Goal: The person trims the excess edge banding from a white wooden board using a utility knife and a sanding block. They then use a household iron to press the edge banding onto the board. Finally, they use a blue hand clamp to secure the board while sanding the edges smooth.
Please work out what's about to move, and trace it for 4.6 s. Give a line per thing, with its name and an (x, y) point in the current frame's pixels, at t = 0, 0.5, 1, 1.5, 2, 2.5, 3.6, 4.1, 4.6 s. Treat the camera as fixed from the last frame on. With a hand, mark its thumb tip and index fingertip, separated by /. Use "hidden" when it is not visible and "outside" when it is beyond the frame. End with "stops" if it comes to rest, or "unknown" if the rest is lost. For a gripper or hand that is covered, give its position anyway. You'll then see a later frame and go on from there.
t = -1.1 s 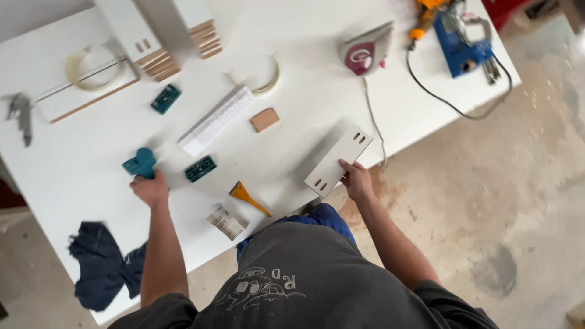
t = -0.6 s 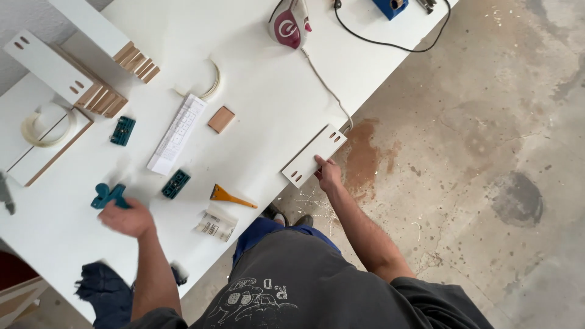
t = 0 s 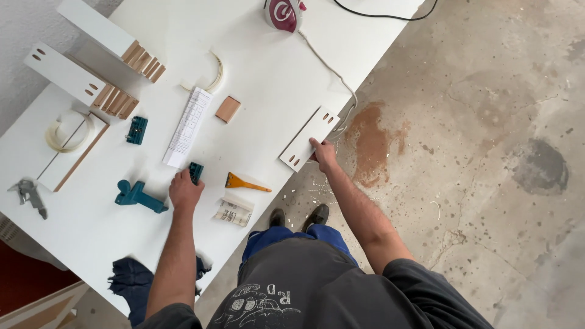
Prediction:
white board with pocket holes and groove: (309, 139) (296, 140) (303, 136) (304, 140) (305, 138) (305, 136) (319, 182) (326, 183) (315, 136)
teal rectangular edge trimmer: (194, 174) (267, 166) (304, 186) (293, 181) (296, 177) (337, 122) (337, 222) (346, 214) (303, 200)
left hand: (199, 180)/(189, 170) (258, 166)/(266, 161) (306, 134)/(306, 118) (313, 137)/(311, 119) (312, 134)/(313, 118) (313, 134)/(315, 117) (334, 174)/(328, 181) (319, 148)/(336, 174) (317, 124)/(308, 113)
right hand: (310, 137)/(316, 140) (292, 162)/(296, 151) (302, 183)/(313, 175) (295, 175)/(302, 168) (297, 165)/(306, 159) (339, 110)/(347, 107) (338, 212)/(340, 211) (350, 205)/(352, 197) (308, 193)/(309, 186)

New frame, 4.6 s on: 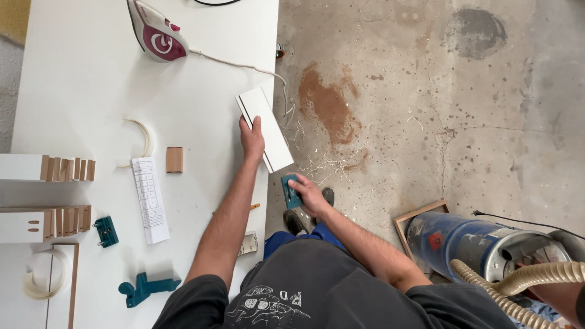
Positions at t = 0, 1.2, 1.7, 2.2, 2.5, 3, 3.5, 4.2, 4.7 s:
white board with pocket holes and groove: (265, 130) (263, 141) (263, 138) (265, 135) (265, 136) (261, 136) (237, 139) (220, 148) (220, 148)
teal rectangular edge trimmer: (292, 191) (276, 181) (278, 175) (283, 97) (315, 94) (342, 194) (273, 174) (188, 204) (188, 204)
small brown sanding block: (175, 160) (175, 160) (175, 160) (175, 160) (175, 160) (175, 160) (175, 160) (173, 161) (215, 194)
left hand: (259, 118)/(245, 114) (265, 130)/(258, 118) (266, 128)/(259, 117) (267, 127)/(260, 116) (269, 127)/(259, 116) (272, 136)/(251, 114) (240, 148)/(214, 139) (196, 276)/(197, 273) (212, 241)/(210, 240)
right hand: (290, 182)/(287, 175) (272, 174)/(273, 169) (274, 167)/(279, 163) (283, 87)/(285, 91) (313, 83)/(317, 90) (336, 185)/(338, 187) (272, 173)/(274, 167) (183, 160)/(156, 158) (215, 211)/(203, 195)

